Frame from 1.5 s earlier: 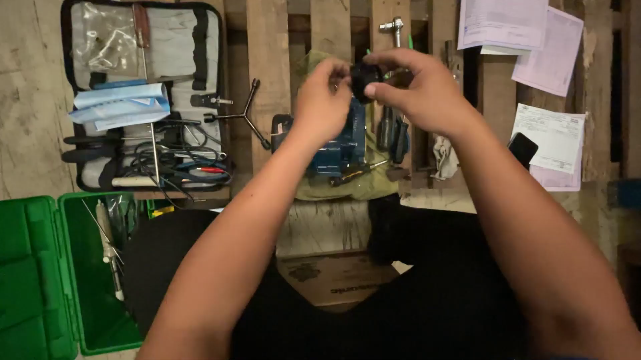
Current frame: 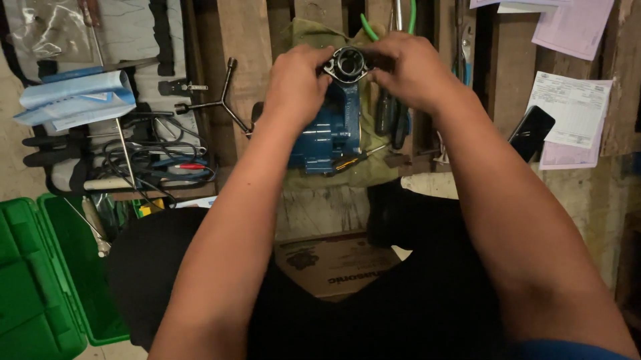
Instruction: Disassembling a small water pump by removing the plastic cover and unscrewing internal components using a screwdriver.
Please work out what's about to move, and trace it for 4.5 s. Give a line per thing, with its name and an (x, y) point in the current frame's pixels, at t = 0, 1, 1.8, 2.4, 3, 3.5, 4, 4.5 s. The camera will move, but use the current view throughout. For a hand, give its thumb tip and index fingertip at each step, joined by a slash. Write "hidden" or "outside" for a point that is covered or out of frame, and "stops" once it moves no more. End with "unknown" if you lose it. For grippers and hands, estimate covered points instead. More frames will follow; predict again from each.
small silver bolt: hidden hidden hidden hidden (264, 170) (283, 147) (312, 113) (359, 57)
left hand: (322, 80)/(329, 50) (326, 80)/(327, 61) (330, 87)/(335, 48) (326, 76)/(332, 60) (240, 182)/(239, 184) (262, 171)/(244, 147) (246, 178)/(246, 177) (344, 57)/(337, 83)
right hand: (378, 77)/(366, 49) (378, 78)/(369, 54) (381, 78)/(371, 57) (378, 75)/(370, 50) (404, 72)/(402, 51) (395, 67)/(396, 48) (398, 58)/(403, 40) (380, 73)/(376, 32)

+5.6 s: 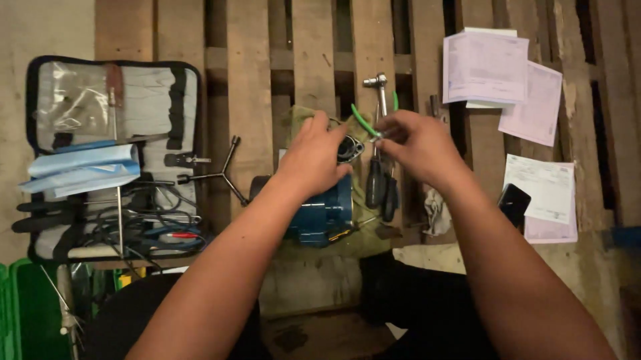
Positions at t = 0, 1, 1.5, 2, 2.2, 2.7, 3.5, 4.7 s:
small silver bolt: (376, 139) (364, 147) (365, 144) (365, 145) (369, 145) (377, 147) (368, 146) (370, 144)
left hand: (346, 171)/(341, 129) (341, 165)/(347, 128) (342, 167)/(344, 125) (325, 161)/(324, 137) (324, 159)/(321, 142) (322, 157)/(321, 147) (321, 147)/(318, 149) (320, 140)/(319, 154)
right hand: (381, 148)/(378, 131) (373, 157)/(368, 144) (373, 150)/(372, 147) (372, 150)/(374, 143) (371, 153)/(378, 144) (374, 155)/(370, 136) (376, 152)/(377, 148) (372, 153)/(374, 146)

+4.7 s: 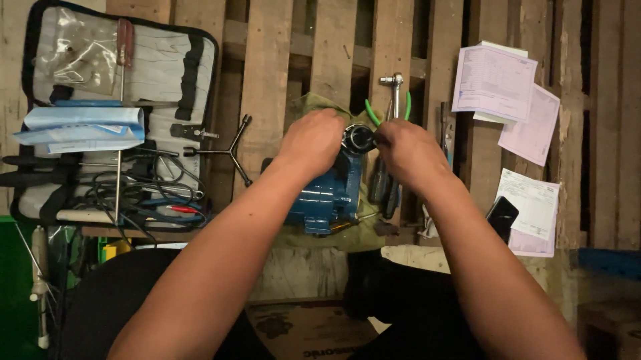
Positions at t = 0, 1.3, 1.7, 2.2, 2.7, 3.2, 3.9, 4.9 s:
left hand: (331, 129)/(328, 143) (330, 138)/(327, 140) (330, 140)/(328, 136) (330, 120)/(333, 112) (337, 140)/(341, 131) (345, 145)/(352, 110) (343, 139)/(348, 116) (342, 142)/(347, 116)

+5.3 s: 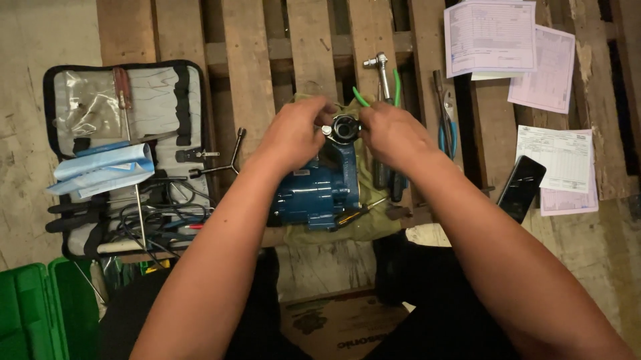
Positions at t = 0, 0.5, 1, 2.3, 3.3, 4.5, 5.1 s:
left hand: (320, 133)/(331, 114) (317, 140)/(321, 121) (316, 136)/(315, 134) (318, 135)/(313, 133) (324, 134)/(327, 115) (329, 137)/(337, 115) (328, 135)/(336, 120)
right hand: (364, 133)/(368, 123) (336, 136)/(336, 125) (328, 132)/(337, 126) (327, 137)/(334, 124) (368, 134)/(370, 126) stops

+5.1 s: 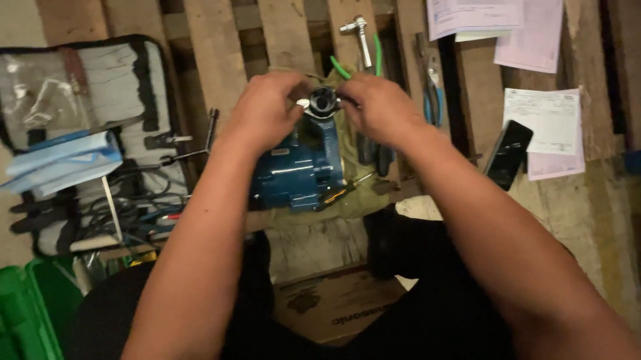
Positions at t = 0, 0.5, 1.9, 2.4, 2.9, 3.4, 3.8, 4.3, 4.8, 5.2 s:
small silver bolt: (340, 101) (326, 96) (334, 96) (343, 108) stops
small silver bolt: (302, 103) (289, 98) (299, 99) stops
black Y-shaped socket wrench: (206, 151) (206, 151) (179, 133) (161, 169) (323, 137) (355, 82) (333, 48) (349, 55) (412, 64) (412, 62)
left hand: (301, 109)/(308, 92) (294, 101)/(300, 85) (159, 132)/(164, 135) (151, 179)/(149, 155) (277, 158)/(255, 94) (305, 127)/(313, 82) (313, 105)/(310, 66) (338, 127)/(327, 64) (289, 153)/(296, 88) (289, 117)/(301, 81)
right hand: (340, 107)/(346, 100) (338, 103)/(341, 91) (346, 94)/(347, 88) (349, 84)/(349, 72) (356, 196)/(346, 134) (406, 86)/(375, 67) (422, 42)/(351, 28) (352, 57)/(342, 27) (416, 63)/(401, 29) (398, 70)/(395, 57)

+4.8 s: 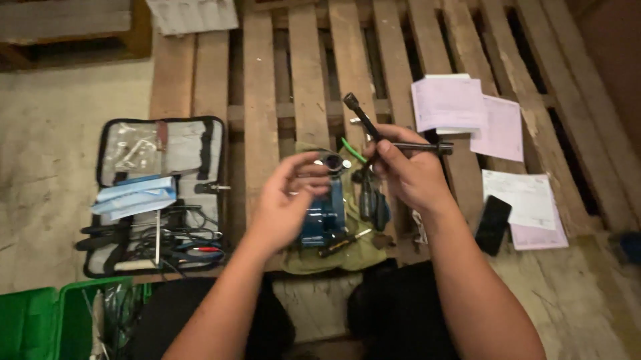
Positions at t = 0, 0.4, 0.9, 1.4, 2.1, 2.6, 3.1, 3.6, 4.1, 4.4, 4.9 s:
black Y-shaped socket wrench: (382, 143) (388, 148) (368, 161) (347, 164) (357, 170) (365, 178) (366, 165) (393, 196) (373, 160) (373, 170) (374, 161)
left hand: (309, 190)/(316, 153) (308, 176)/(318, 155) (348, 192)/(343, 162) (349, 181)/(350, 172) (353, 178)/(349, 169) (349, 181)/(349, 171) (355, 179)/(353, 170) (358, 186)/(355, 167) (359, 178)/(356, 167) (356, 178)/(350, 172) (360, 186)/(353, 167)
right hand: (383, 142)/(375, 126) (380, 152)/(377, 145) (370, 162)/(365, 151) (351, 165)/(348, 167) (362, 191)/(363, 181) (357, 208)/(362, 184) (341, 124)/(346, 126) (410, 160)/(423, 188) (392, 109)/(393, 138) (376, 118)/(376, 142) (399, 107)/(395, 135)

